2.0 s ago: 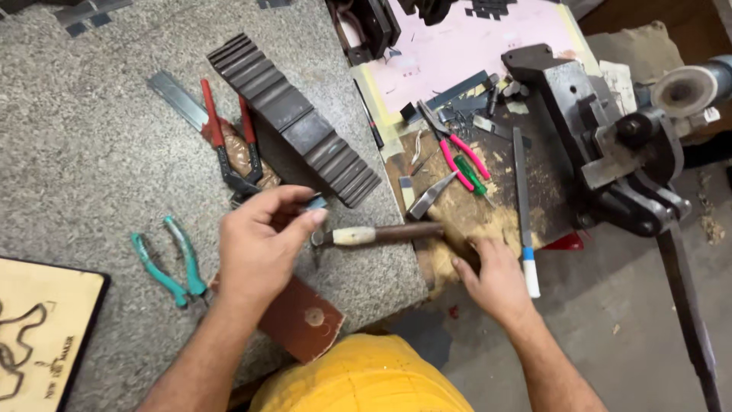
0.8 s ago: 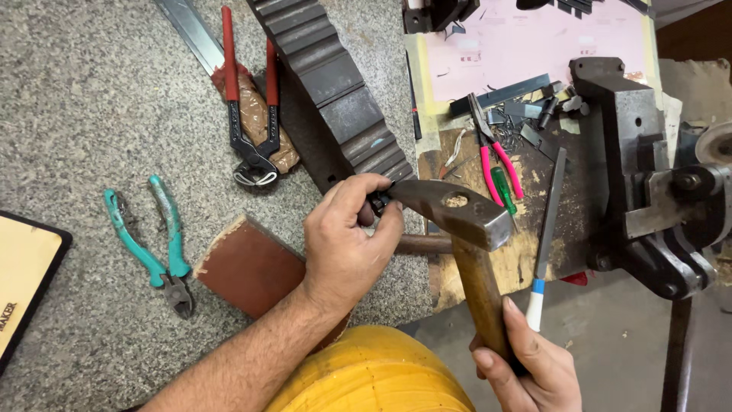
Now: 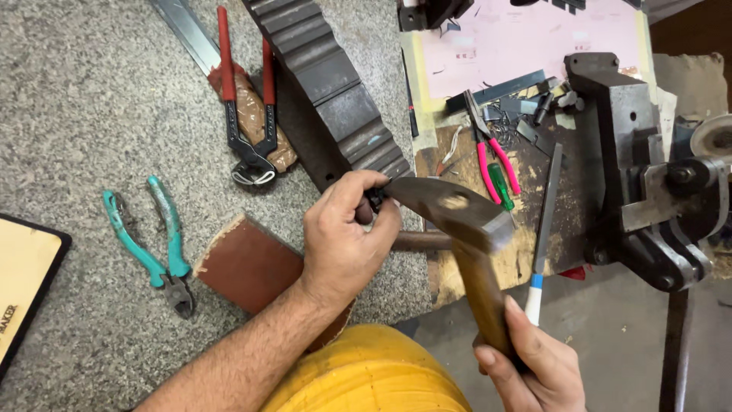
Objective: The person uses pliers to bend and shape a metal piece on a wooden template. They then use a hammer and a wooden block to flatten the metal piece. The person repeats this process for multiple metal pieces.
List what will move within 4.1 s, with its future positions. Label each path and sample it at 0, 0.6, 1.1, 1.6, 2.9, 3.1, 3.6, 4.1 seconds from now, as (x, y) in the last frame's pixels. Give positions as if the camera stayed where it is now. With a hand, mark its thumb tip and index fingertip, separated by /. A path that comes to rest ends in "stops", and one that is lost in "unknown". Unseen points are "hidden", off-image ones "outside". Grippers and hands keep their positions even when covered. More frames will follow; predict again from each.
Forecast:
large cross-peen hammer with wooden handle: (475, 268) (474, 257) (499, 267) (454, 255) (384, 281) stops
reddish-brown wooden block: (257, 275) (257, 275) (257, 275) (257, 275) (315, 246) (313, 244) (316, 241) (247, 249)
small bent metal piece: (375, 197) (380, 197) (378, 201) (211, 236) outside outside outside outside
left hand: (390, 200)/(384, 179) (390, 204)/(382, 184) (385, 205)/(376, 188) (216, 236)/(213, 212) outside outside outside outside
right hand: (481, 351)/(514, 299) (483, 345)/(507, 295) (487, 343)/(519, 297) (457, 303)/(477, 273) (267, 291)/(294, 230) (267, 287)/(294, 227) (267, 287)/(298, 217) (135, 319)/(211, 224)

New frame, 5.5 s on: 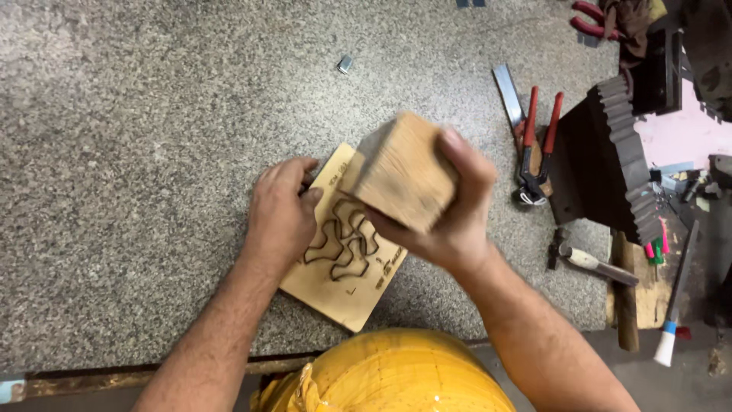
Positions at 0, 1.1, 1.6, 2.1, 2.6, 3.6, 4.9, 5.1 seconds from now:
reddish-brown wooden block: (400, 174) (422, 177) (496, 296) (505, 286) (512, 277) stops
pale wooden template board: (341, 240) (341, 240) (341, 240) (341, 240) (341, 240) (348, 228) (345, 214) (345, 222)
small bent metal piece: hidden hidden hidden hidden (267, 152) (337, 213) (278, 243) (279, 222)
left hand: (317, 193)/(312, 166) (320, 204)/(319, 183) (356, 69)/(345, 53) (300, 130)/(295, 121) (263, 146)/(249, 152) (329, 215)/(332, 197) (270, 245)/(270, 230) (271, 225)/(267, 214)
right hand: (362, 211)/(448, 148) (407, 211)/(484, 137) (481, 312)/(501, 238) (494, 300)/(520, 230) (494, 275)/(529, 232) (397, 273)/(412, 222) (385, 301)/(384, 277) (397, 257)/(413, 212)

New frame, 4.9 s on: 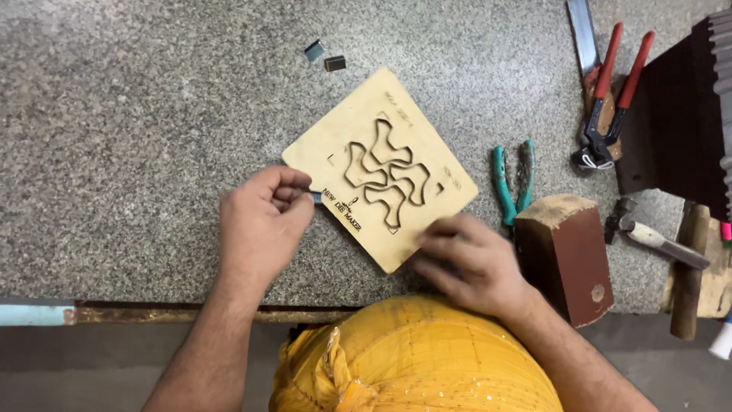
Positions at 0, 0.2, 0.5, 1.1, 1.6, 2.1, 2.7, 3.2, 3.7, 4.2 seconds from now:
large cross-peen hammer with wooden handle: (690, 269) (690, 269) (690, 269) (690, 269) (690, 269) (690, 269) (690, 269) (690, 269) (640, 245) outside
small bent metal piece: (313, 197) (315, 175) (329, 150) (367, 109) (376, 115) (383, 115) (382, 116) (423, 130) (665, 213) (700, 209)
left hand: (306, 199)/(305, 183) (307, 178)/(303, 166) (319, 149)/(318, 138) (359, 114)/(361, 97) (370, 118)/(374, 106) (372, 129)/(381, 110) (368, 132)/(373, 95) (419, 132)/(418, 116) (662, 228)/(658, 202) (701, 219)/(698, 201)
right hand: (420, 267)/(421, 241) (437, 222)/(459, 174) (429, 253)/(431, 229) (415, 262)/(411, 235) (443, 272)/(441, 240) (505, 282)/(510, 253) (581, 262)/(610, 242) (639, 282)/(665, 271) (628, 296)/(648, 284) outside

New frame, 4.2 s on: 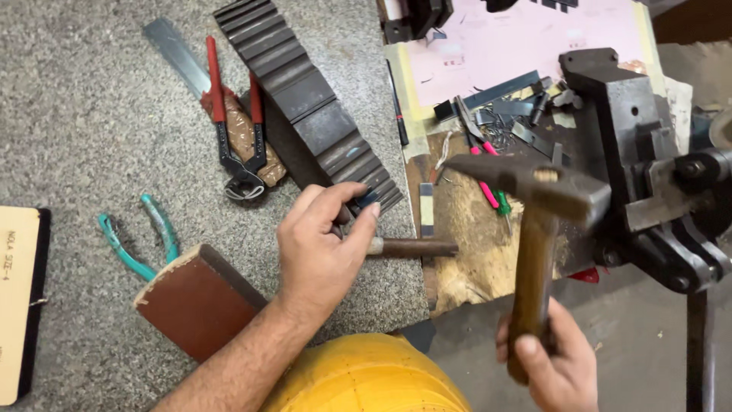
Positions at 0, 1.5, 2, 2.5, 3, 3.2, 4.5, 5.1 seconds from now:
large cross-peen hammer with wooden handle: (535, 250) (462, 263) (459, 266) (489, 237) (455, 255) stops
reddish-brown wooden block: (206, 306) (206, 306) (206, 306) (206, 306) (206, 306) (224, 339) outside outside
small bent metal piece: (365, 200) (361, 199) (360, 200) (326, 222) outside outside outside outside
left hand: (373, 210)/(362, 190) (374, 204)/(366, 181) (372, 205)/(367, 184) (333, 231)/(323, 211) outside outside outside outside
right hand: (521, 338)/(523, 296) (484, 354)/(503, 301) (476, 354)/(499, 303) (489, 306)/(513, 276) (403, 302)/(421, 265) (267, 345)/(281, 292) outside outside

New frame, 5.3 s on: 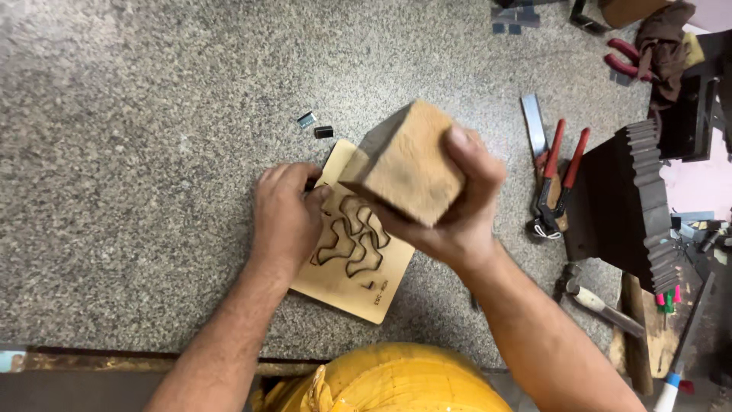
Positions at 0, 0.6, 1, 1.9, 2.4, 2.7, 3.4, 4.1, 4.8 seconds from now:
reddish-brown wooden block: (406, 164) (414, 151) (393, 175) (529, 303) (536, 303) (522, 298) (548, 299) stops
pale wooden template board: (355, 235) (355, 235) (355, 235) (355, 235) (355, 235) (355, 235) (375, 243) (328, 239) (321, 243)
small bent metal piece: (324, 132) (324, 132) (324, 132) (321, 127) (334, 164) (324, 171) (378, 232) (407, 257) (404, 260)
left hand: (326, 190)/(317, 174) (327, 192)/(320, 183) (325, 191)/(317, 180) (309, 133)/(327, 122) (335, 155)/(327, 142) (345, 172)/(328, 162) (386, 231)/(382, 224) (400, 267)/(405, 259) (397, 274)/(406, 264)
right hand: (379, 197)/(468, 141) (393, 201)/(473, 115) (368, 212)/(434, 144) (516, 327)/(561, 262) (519, 308)/(555, 250) (502, 301)/(543, 254) (432, 280)/(452, 217) (417, 292)/(428, 259) (416, 292)/(425, 261)

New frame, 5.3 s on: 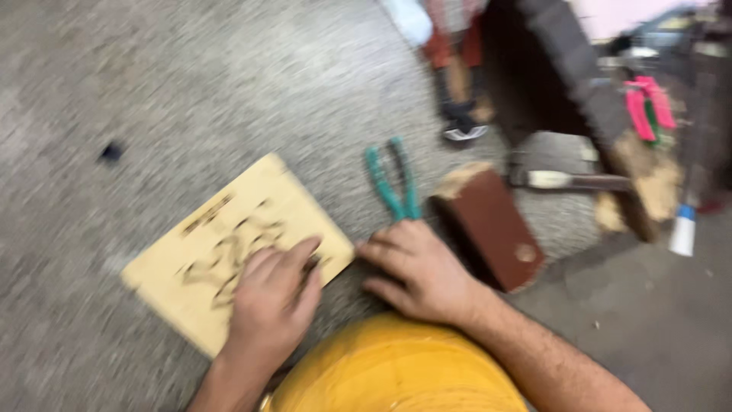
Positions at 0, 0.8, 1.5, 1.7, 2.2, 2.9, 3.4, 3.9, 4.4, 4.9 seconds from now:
large cross-peen hammer with wooden handle: (627, 192) (582, 157) (705, 171) outside (697, 196) outside (729, 179) (695, 181) (659, 206) (659, 206)
small bent metal piece: (313, 262) (532, 169) (588, 151) (607, 145) (576, 135) (585, 135) (582, 139) (580, 163) (297, 253) (333, 286)
left hand: (316, 268)/(316, 238) (537, 182)/(540, 140) (611, 155)/(638, 107) (610, 156)/(605, 128) (592, 143)/(584, 126) (593, 144)/(585, 127) (591, 145)/(581, 132) (579, 168)/(569, 164) (312, 257)/(305, 238) (338, 298)/(331, 268)
right hand: (370, 287)/(359, 245) (597, 209)/(610, 182) (681, 252)/(678, 218) (702, 282)/(695, 231) (676, 276)/(704, 217) (680, 275)/(716, 218) (672, 264)/(691, 209) (652, 224)/(672, 185) (601, 217)/(614, 187) (452, 289)/(457, 268)

